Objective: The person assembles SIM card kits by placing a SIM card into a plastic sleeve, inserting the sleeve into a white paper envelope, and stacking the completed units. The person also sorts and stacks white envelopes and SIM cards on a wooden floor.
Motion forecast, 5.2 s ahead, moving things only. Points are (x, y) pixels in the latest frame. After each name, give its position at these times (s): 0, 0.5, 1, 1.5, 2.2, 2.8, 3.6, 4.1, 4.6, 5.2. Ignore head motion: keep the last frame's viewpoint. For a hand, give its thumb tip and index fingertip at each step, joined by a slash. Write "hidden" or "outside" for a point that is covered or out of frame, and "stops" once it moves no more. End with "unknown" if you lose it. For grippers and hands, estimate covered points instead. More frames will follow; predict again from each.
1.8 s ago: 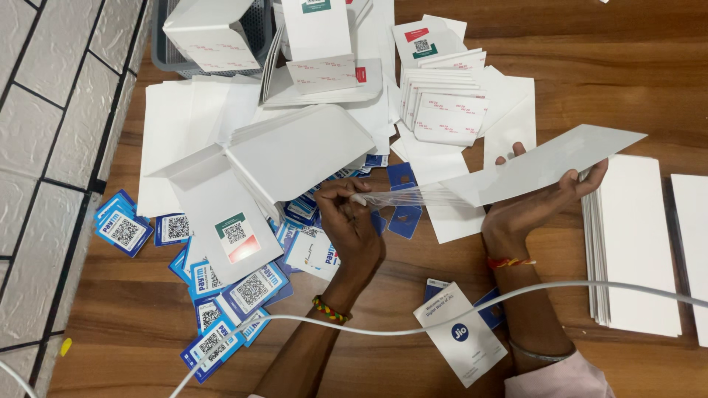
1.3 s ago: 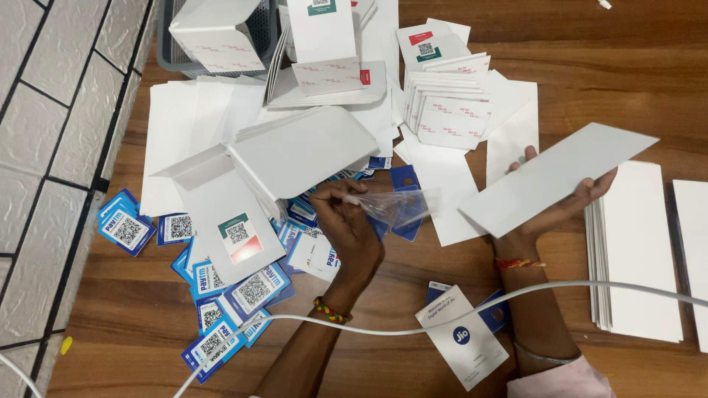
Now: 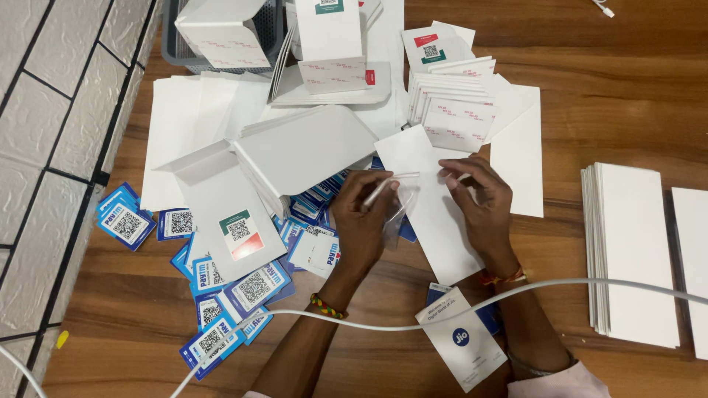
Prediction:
clear plastic film: (398, 199) (421, 200) (444, 190) (438, 194) (419, 212) (420, 213) (418, 207) stops
left hand: (394, 187)/(390, 177) (433, 219)/(416, 171) (434, 234)/(427, 175) (401, 205)/(415, 189) (400, 187)/(407, 175) (408, 197)/(410, 178) (404, 195)/(408, 180) (402, 194)/(408, 184) (404, 193)/(406, 179) (409, 197)/(411, 185)
right hand: (446, 179)/(443, 161) (445, 179)/(439, 176) (477, 163)/(469, 160) (476, 166)/(470, 163) (442, 185)/(436, 174) (438, 181)/(432, 174) (432, 190)/(427, 179) (431, 192)/(426, 182) (427, 199)/(428, 181) (427, 195)/(426, 187)

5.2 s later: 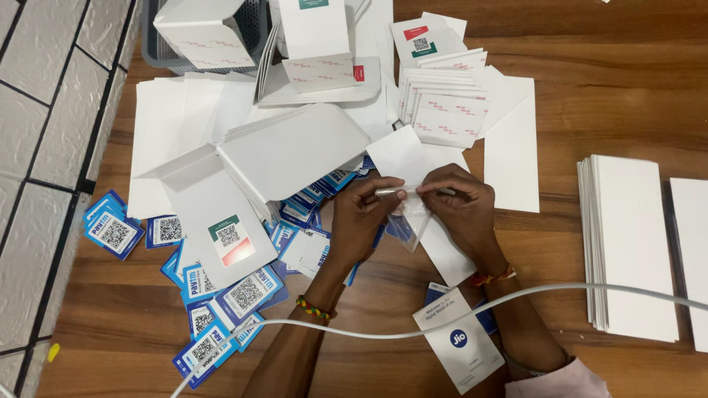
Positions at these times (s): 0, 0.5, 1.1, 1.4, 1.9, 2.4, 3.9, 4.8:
clear plastic film: (408, 210) (408, 199) (412, 206) (408, 205) (412, 204) (409, 199) (410, 194) (406, 191)
left hand: (402, 197)/(404, 185) (393, 190)/(394, 179) (401, 199)/(401, 186) (400, 198)/(400, 188) (404, 199)/(403, 188) (404, 201)/(402, 182) (389, 194)/(396, 189) (388, 195)/(386, 174)
right hand: (422, 194)/(419, 186) (432, 189)/(432, 162) (424, 191)/(422, 182) (418, 201)/(415, 182) (423, 193)/(419, 183) (420, 193)/(417, 181) (426, 192)/(429, 182) (425, 189)/(423, 179)

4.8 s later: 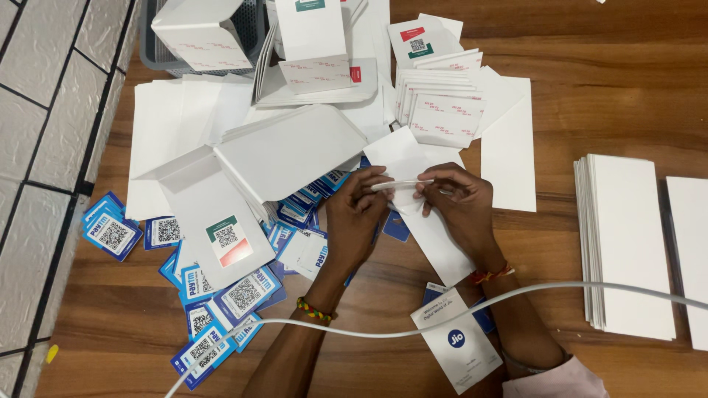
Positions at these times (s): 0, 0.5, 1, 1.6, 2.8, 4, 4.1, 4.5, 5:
left hand: (385, 194)/(383, 173) (384, 194)/(390, 190) (391, 192)/(390, 186) (398, 198)/(387, 174) (400, 202)/(392, 180) (394, 199)/(390, 181) (392, 197)/(391, 180) (395, 198)/(395, 184) (403, 204)/(401, 187)

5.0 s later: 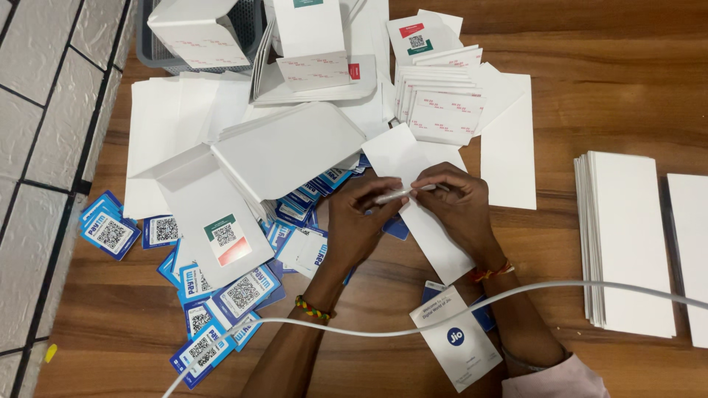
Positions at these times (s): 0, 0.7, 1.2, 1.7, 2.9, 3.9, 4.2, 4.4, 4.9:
right hand: (415, 196)/(414, 185) (419, 200)/(417, 184) (406, 207)/(404, 196) (413, 203)/(418, 188) (406, 207)/(405, 187) (407, 201)/(405, 187) (413, 202)/(413, 191) (416, 197)/(416, 187) (413, 201)/(410, 189)

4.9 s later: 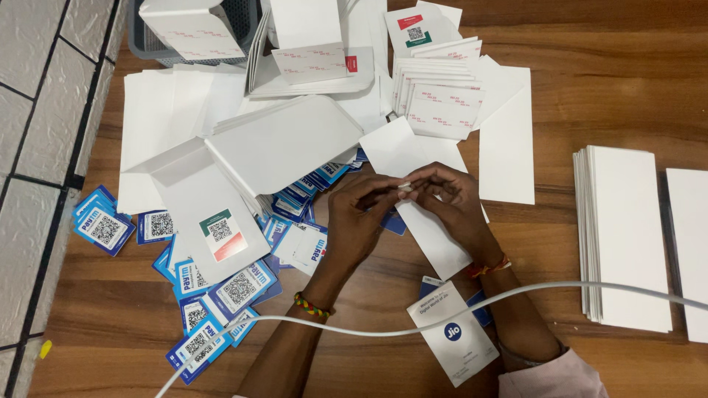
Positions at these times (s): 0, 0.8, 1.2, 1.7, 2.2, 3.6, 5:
left hand: (402, 193)/(405, 180) (397, 195)/(401, 189) (410, 205)/(413, 183) (405, 200)/(412, 188) (403, 192)/(407, 186) (403, 198)/(403, 187) (408, 192)/(407, 180)
right hand: (412, 196)/(408, 184) (404, 196)/(403, 188) (413, 191)/(412, 182) (416, 192)/(416, 185) (408, 193)/(407, 186) (412, 192)/(423, 186) (412, 189)/(410, 180)

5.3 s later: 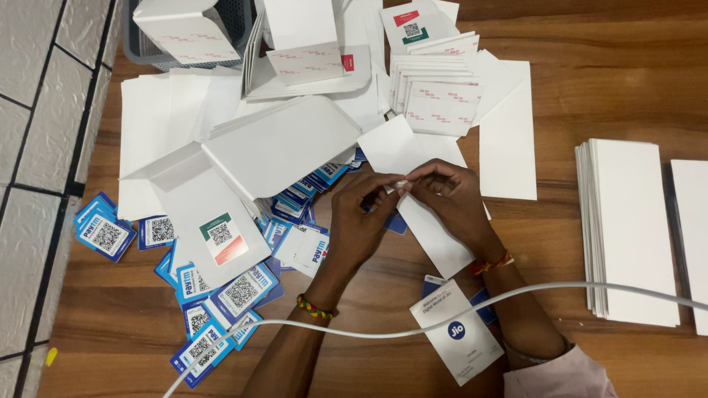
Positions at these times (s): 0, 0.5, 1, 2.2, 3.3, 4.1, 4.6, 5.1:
long white rectangular card: (418, 198) (418, 198) (418, 198) (418, 198) (436, 182) (465, 205) (402, 61) (421, 121)
left hand: (405, 189)/(405, 177) (405, 188)/(404, 176) (405, 188)/(404, 178) (397, 193)/(397, 166) (389, 177)/(384, 160) (381, 168)/(374, 154) (368, 237)/(369, 141) (421, 187)/(417, 174)
right hand: (410, 188)/(407, 179) (408, 188)/(406, 179) (408, 188)/(405, 181) (416, 186)/(408, 174) (419, 222)/(447, 145) (449, 250)/(475, 158) (417, 220)/(494, 76) (403, 213)/(453, 112)

